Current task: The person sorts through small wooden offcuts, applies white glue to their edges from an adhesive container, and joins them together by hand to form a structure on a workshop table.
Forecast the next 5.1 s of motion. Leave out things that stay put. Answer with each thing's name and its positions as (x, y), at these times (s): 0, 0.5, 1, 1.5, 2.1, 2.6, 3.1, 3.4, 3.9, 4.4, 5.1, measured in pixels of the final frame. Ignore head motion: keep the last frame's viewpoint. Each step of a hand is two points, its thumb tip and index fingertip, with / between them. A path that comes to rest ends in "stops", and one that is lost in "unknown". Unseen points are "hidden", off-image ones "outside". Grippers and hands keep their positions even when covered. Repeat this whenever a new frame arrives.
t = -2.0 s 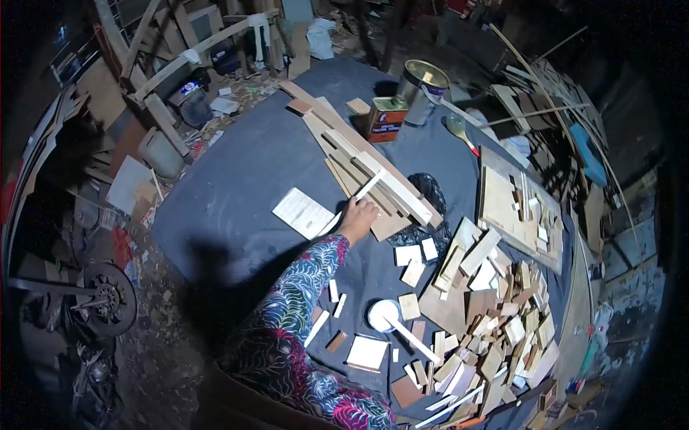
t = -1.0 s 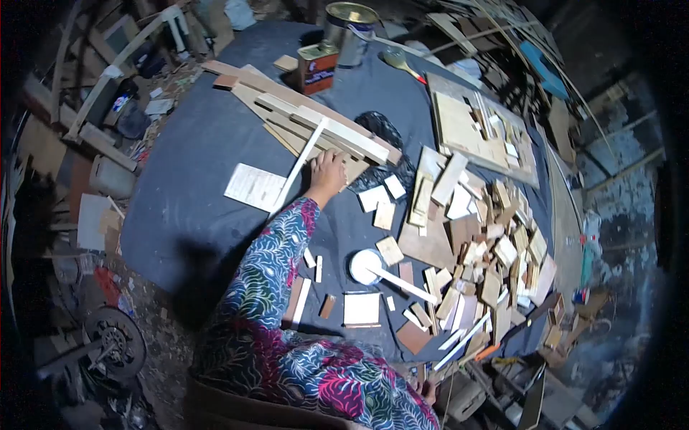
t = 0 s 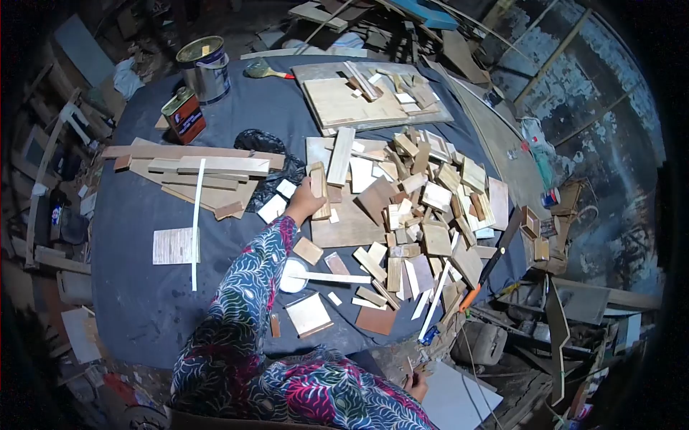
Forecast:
square pale plywood piece: (436, 239) (436, 239) (436, 239) (439, 235) (434, 164) (395, 179) stops
large striped-grain wooden board: (465, 261) (465, 261) (465, 261) (465, 261) (467, 258) (479, 235) (493, 208) (491, 212) stops
dark brown plywood panel: hidden (421, 274) (421, 274) (421, 274) (421, 274) (421, 274) (427, 275) (434, 232) (428, 205) stops
short pale wooden slat: (410, 369) (449, 310) (484, 305) (484, 301) (479, 258) (497, 234) (506, 223) (510, 217) (486, 242) (476, 243) (465, 247)
left hand: (325, 199)/(311, 181) (391, 197)/(388, 187) (420, 196)/(415, 176) (441, 250)/(445, 236) (441, 155)/(435, 149) (438, 218)/(440, 204) (437, 276)/(435, 266) (447, 209)/(438, 202) (427, 182)/(421, 171) (430, 245)/(412, 236) (428, 235)/(415, 226)
right hand: (412, 375)/(415, 372) (453, 320)/(456, 316) (485, 313)/(487, 310) (484, 312)/(485, 308) (473, 275)/(479, 266) (493, 246)/(500, 241) (505, 209)/(508, 213) (503, 218)/(502, 218) (483, 254)/(488, 249) (471, 255)/(476, 249) (456, 266)/(465, 255)

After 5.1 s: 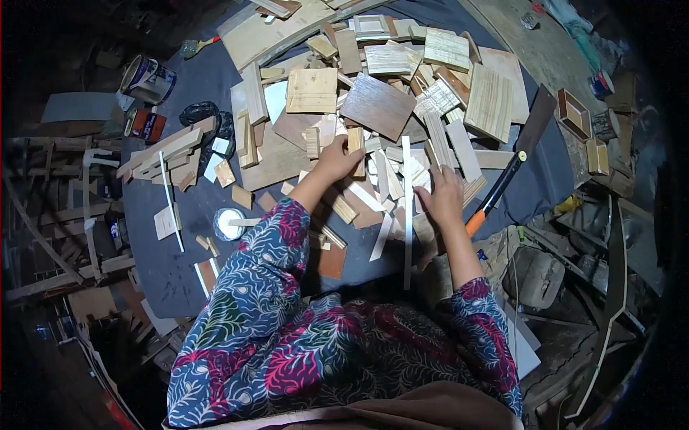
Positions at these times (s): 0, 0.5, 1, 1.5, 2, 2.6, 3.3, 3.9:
short pale wooden slat: (433, 157) (450, 140) (451, 228) (498, 166) (458, 181) (408, 199) (394, 178) (388, 171)
long thin white strip: (408, 210) (408, 210) (408, 210) (408, 210) (431, 134) (443, 138) stops
orange-brown wooden block: (356, 148) (370, 154) stops
worn whitish wooden board: (420, 176) (438, 155) (462, 150) stops
left hand: (360, 149)/(348, 140) (378, 167)/(371, 150) (402, 244)/(409, 239) (402, 242)/(410, 237) (420, 181)/(425, 170) (382, 240)/(376, 231) (405, 231)/(405, 209) (337, 252)/(334, 243)
right hand: (420, 188)/(434, 168) (442, 171)/(451, 150) (435, 247)/(448, 243) (476, 190)/(486, 188) (444, 205)/(450, 198) (407, 224)/(414, 212) (391, 204)/(393, 193) (378, 195)/(382, 188)

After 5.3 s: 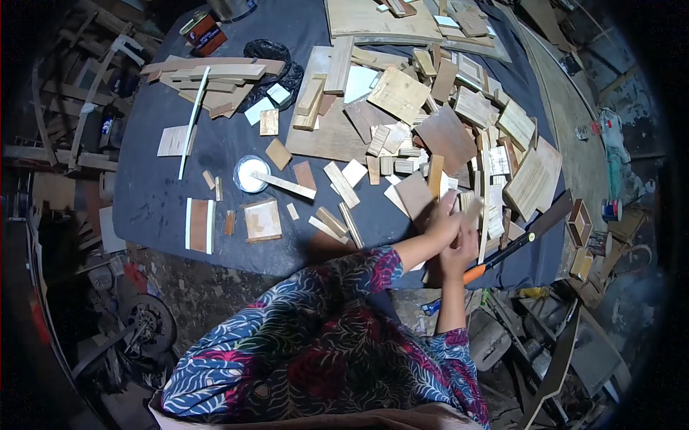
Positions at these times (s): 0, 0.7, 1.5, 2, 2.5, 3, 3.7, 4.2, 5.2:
short pale wooden slat: (472, 212) (484, 172) (468, 240) (450, 189) (423, 175) (468, 217) (304, 227) (269, 230) (259, 236)
orange-brown wooden block: (435, 175) (435, 175) (433, 160) (423, 149) stops
pinkish-brown plywood rectangle: (416, 197) (467, 182) (473, 193) stops
medium white wooden strip: hidden hidden (394, 173) (351, 156) (354, 158) (413, 213) (407, 219) stops
left hand: (457, 213)/(445, 189) (389, 196)/(392, 182) (370, 170)/(368, 164) (341, 170)/(347, 185) (351, 186)/(353, 210) (409, 251)/(401, 225) (232, 206)/(232, 196) (246, 205)/(252, 202) (245, 206)/(250, 206)
right hand: (448, 231)/(464, 218) (456, 197)/(479, 180) (451, 256)/(459, 248) (434, 206)/(439, 201) (415, 182)/(423, 181) (470, 230)/(488, 212) (287, 238)/(298, 236) (271, 240)/(272, 229) (265, 245)/(267, 236)

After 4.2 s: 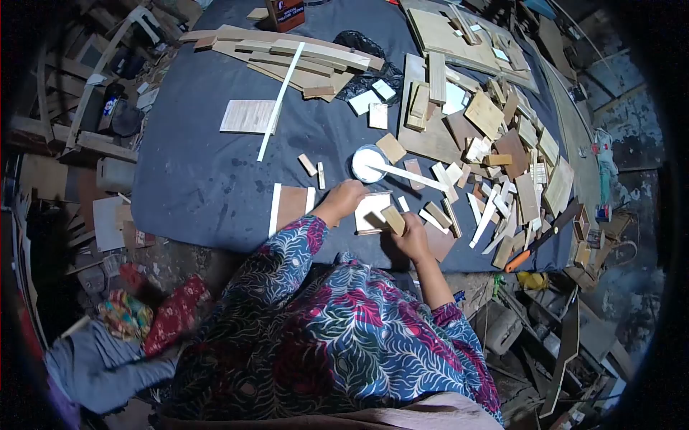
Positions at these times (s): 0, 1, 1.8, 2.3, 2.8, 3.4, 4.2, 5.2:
short pale wooden slat: (393, 220) (380, 227) (486, 227) (510, 206) (467, 216) (411, 211) (372, 213) (377, 203)
small thin wooden strip: hidden hidden (331, 203) (356, 209) (342, 208) (337, 201) (333, 205) hidden
left hand: (364, 196)/(367, 193) (362, 196)/(365, 197) (338, 203)/(339, 195) (354, 207)/(355, 201) (342, 211)/(341, 208) (341, 203)/(339, 192) (335, 205)/(332, 198) (352, 220)/(349, 211)
right hand: (395, 231)/(398, 219) (387, 236)/(392, 226) (473, 236)/(481, 235) (504, 217)/(511, 215) (467, 233)/(471, 229) (391, 227)/(397, 221) (358, 231)/(366, 221) (372, 219)/(378, 214)

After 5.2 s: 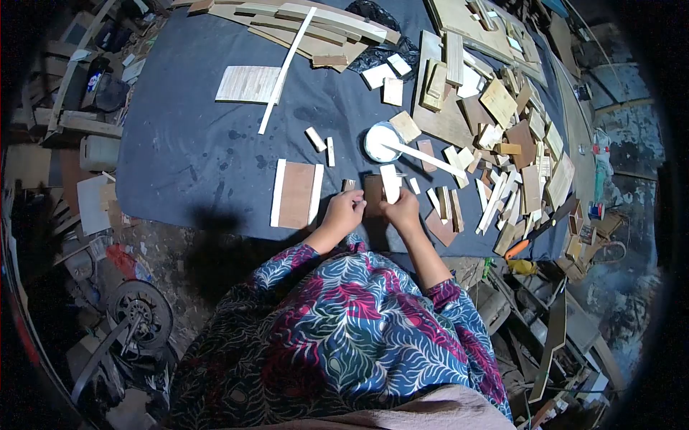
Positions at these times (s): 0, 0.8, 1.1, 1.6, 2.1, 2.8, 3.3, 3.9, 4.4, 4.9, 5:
short pale wooden slat: (390, 184) (422, 191) (430, 196) (427, 203) stops
left hand: (363, 202)/(360, 192) (369, 193)/(364, 188) (368, 192)/(365, 188) (367, 188)/(362, 187) (362, 182)/(361, 182) (357, 190)/(365, 174) (360, 183)/(366, 174) stops
right hand: (384, 201)/(389, 196) (401, 200)/(417, 197) (421, 205)/(438, 202) (371, 201)/(379, 198) (374, 195)/(381, 191) (373, 195)/(382, 199) (371, 201)/(379, 203) stops

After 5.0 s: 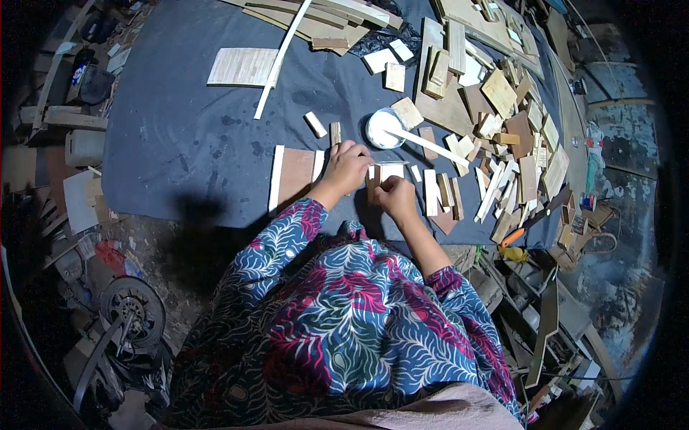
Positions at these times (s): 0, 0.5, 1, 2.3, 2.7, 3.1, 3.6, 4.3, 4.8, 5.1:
small thin wooden strip: (377, 176) (379, 177) (373, 175) (372, 174) (371, 173) (373, 173) (416, 187) (407, 179) (418, 185) hidden
right hand: (378, 189)/(384, 189) (382, 189)/(388, 190) (375, 187)/(381, 187) (372, 188)/(377, 187) (370, 182)/(377, 186) (372, 179)/(380, 186) (415, 187)/(412, 194) (408, 190)/(413, 186) (419, 192)/(423, 190) (415, 178)/(419, 167)

